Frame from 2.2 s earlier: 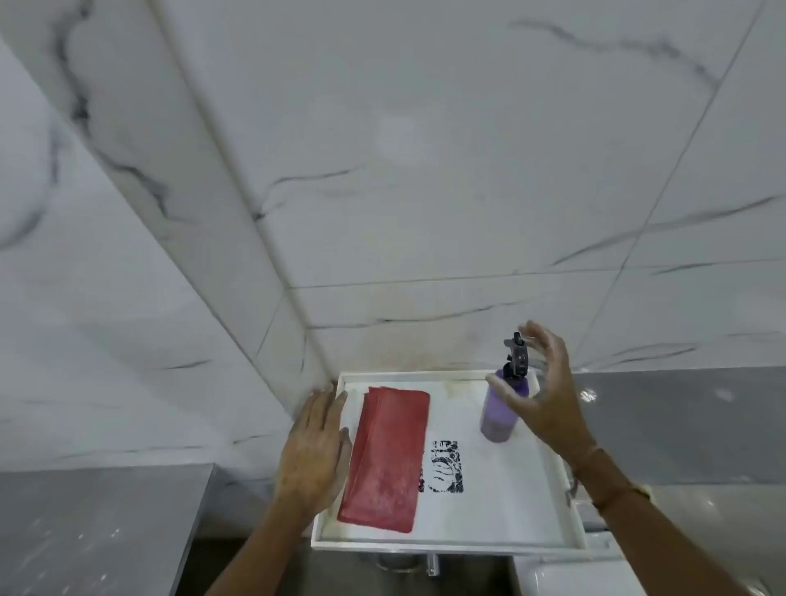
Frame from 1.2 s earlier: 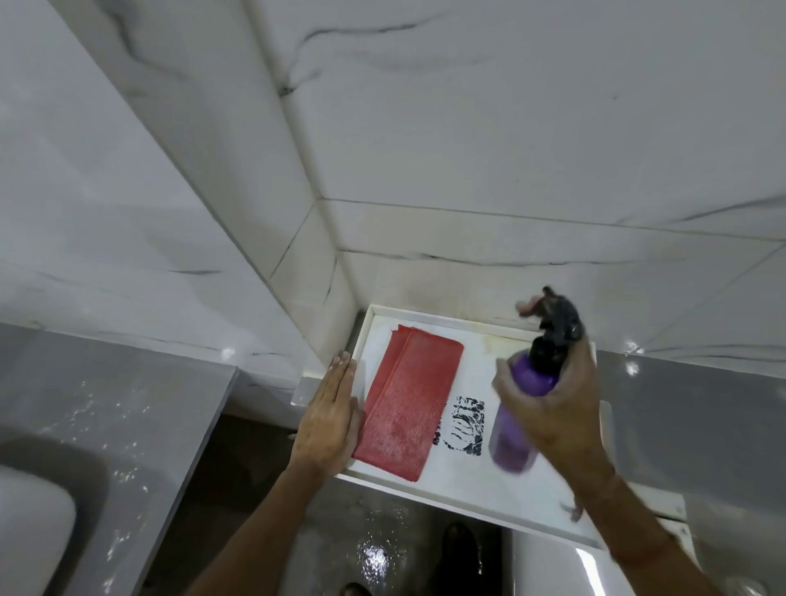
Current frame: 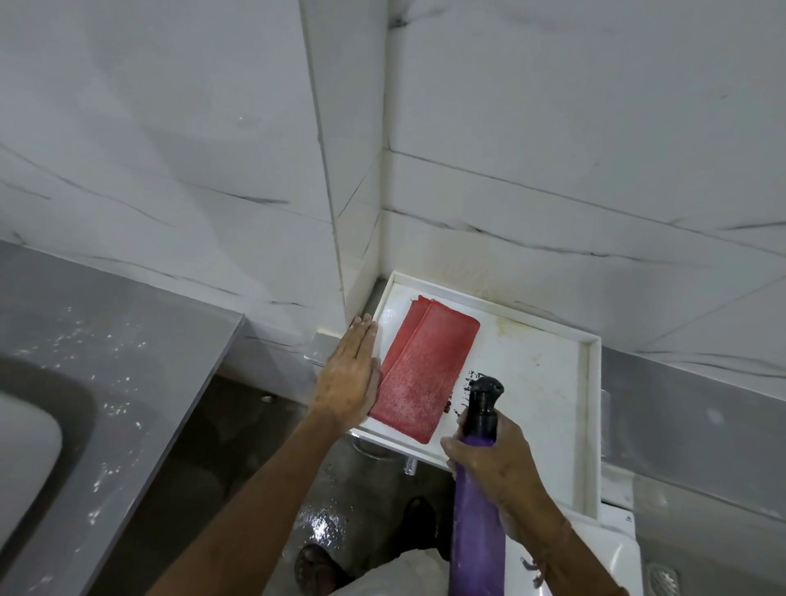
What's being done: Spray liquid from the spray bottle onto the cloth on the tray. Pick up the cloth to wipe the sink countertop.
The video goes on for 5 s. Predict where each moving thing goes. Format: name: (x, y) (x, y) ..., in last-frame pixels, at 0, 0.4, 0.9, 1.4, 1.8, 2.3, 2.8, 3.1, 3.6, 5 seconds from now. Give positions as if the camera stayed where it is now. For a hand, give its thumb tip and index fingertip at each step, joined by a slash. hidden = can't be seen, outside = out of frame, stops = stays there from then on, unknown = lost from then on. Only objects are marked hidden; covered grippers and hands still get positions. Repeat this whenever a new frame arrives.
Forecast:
purple spray bottle: (478, 492) (480, 483) (489, 493) (490, 500) (494, 505) (523, 437) (576, 323) (576, 329) (578, 336) hidden
folded red cloth: (424, 369) (424, 369) (424, 369) (424, 369) (424, 369) (424, 369) (424, 369) (424, 369) (426, 367) (138, 307)
left hand: (379, 355)/(371, 318) (382, 356)/(372, 318) (381, 357)/(371, 319) (380, 357)/(371, 320) (380, 357)/(371, 319) (379, 363)/(374, 324) (377, 371)/(376, 329) (378, 371)/(377, 330) (380, 371)/(379, 330) outside
right hand: (436, 439)/(451, 418) (437, 419)/(454, 401) (440, 429)/(452, 409) (443, 433)/(455, 414) (445, 435)/(459, 422) (487, 375)/(516, 354) (553, 299)/(602, 290) (546, 312)/(607, 296) (451, 335)/(472, 338) (138, 259)/(147, 246)

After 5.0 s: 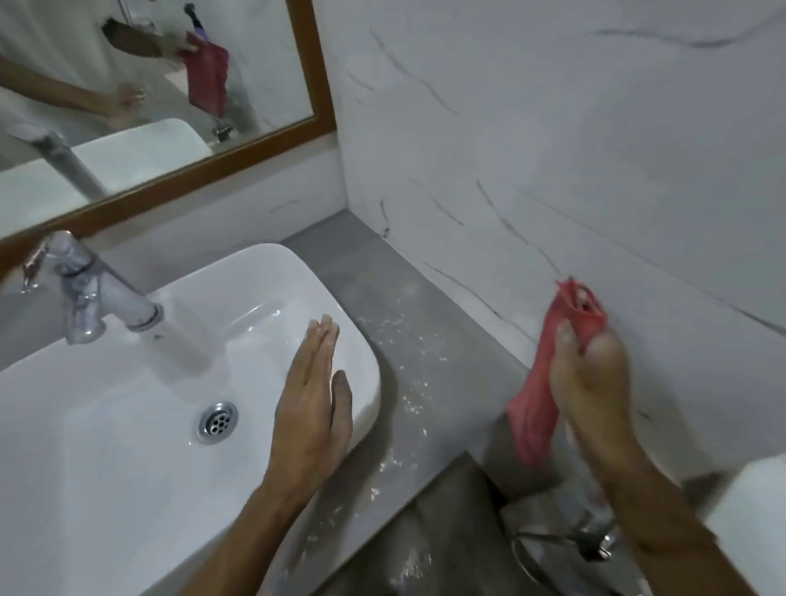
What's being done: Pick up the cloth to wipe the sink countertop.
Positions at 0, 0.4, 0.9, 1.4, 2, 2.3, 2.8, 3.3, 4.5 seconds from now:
folded red cloth: (550, 366) (434, 323) (401, 310) (392, 310) (439, 367) (467, 372) (428, 426) (410, 458) outside
left hand: (338, 370)/(332, 325) (361, 302)/(318, 288) (328, 277)/(293, 266) (353, 302)/(316, 278) (351, 301)/(315, 280) (351, 301)/(313, 281) (398, 382)/(379, 349) (431, 434)/(406, 428) (302, 578)/(274, 547)
right hand: (565, 321)/(560, 307) (398, 341)/(411, 305) (352, 327)/(356, 295) (351, 315)/(354, 291) (394, 387)/(395, 348) (448, 386)/(448, 350) (433, 387)/(434, 360) (306, 362)/(313, 324) outside

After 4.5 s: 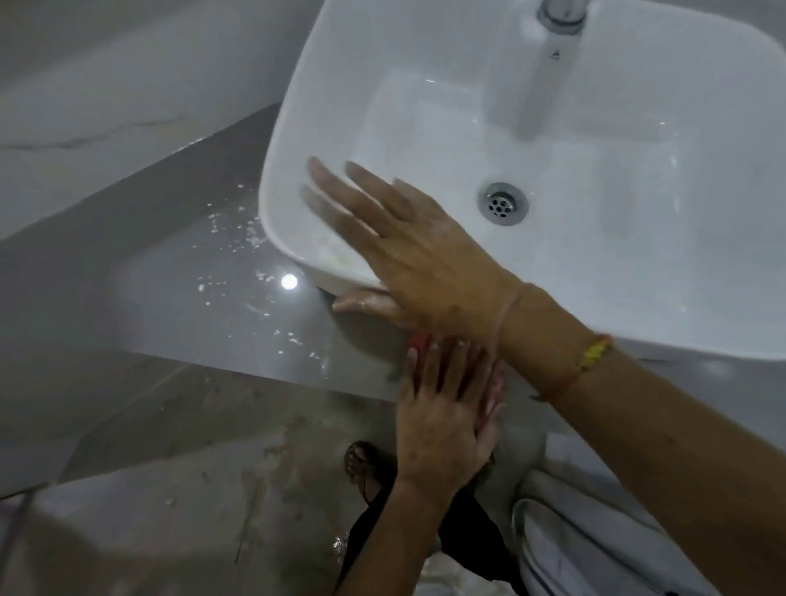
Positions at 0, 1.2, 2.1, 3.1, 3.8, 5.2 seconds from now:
folded red cloth: (452, 383) (165, 324) (184, 230) (177, 222) (161, 245) (142, 223)
left hand: (489, 407)/(481, 360) (183, 285)/(161, 250) (224, 209)/(212, 177) (209, 208)/(215, 179) (189, 219)/(183, 187) (167, 201)/(153, 155)
right hand: (334, 307)/(311, 186) (323, 301)/(333, 252) (323, 304)/(337, 259) (326, 303)/(334, 248) (232, 214)/(247, 160) (256, 218)/(269, 163)

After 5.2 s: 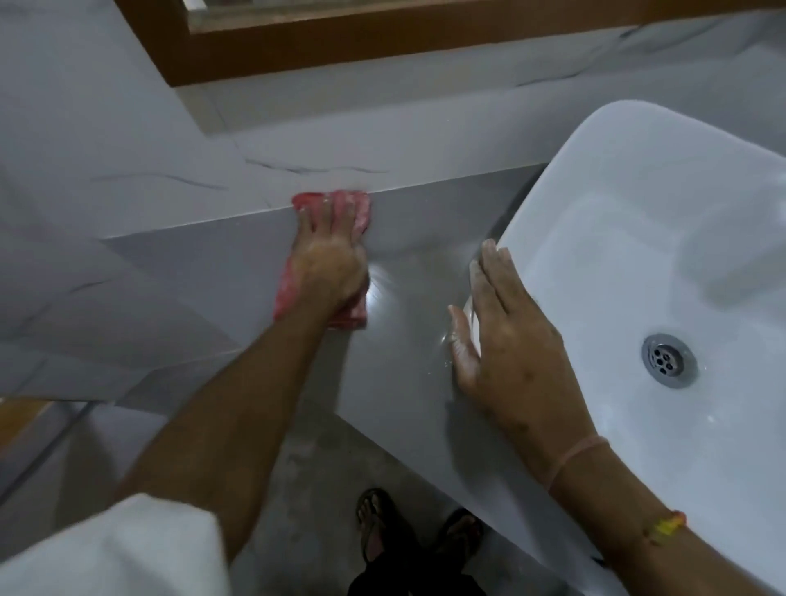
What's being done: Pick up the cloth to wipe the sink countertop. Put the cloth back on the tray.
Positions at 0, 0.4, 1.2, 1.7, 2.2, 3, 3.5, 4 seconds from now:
folded red cloth: (325, 258) (335, 319) (389, 352) (392, 348) (389, 389) outside hidden outside
left hand: (350, 243)/(353, 199) (363, 297)/(367, 262) (381, 288)/(365, 278) (414, 301)/(411, 302) (394, 370)/(405, 344) outside unknown
right hand: (453, 315)/(482, 267) (452, 325)/(481, 275) (471, 358)/(449, 323) (396, 434)/(431, 418) (354, 424)/(399, 390) outside unknown

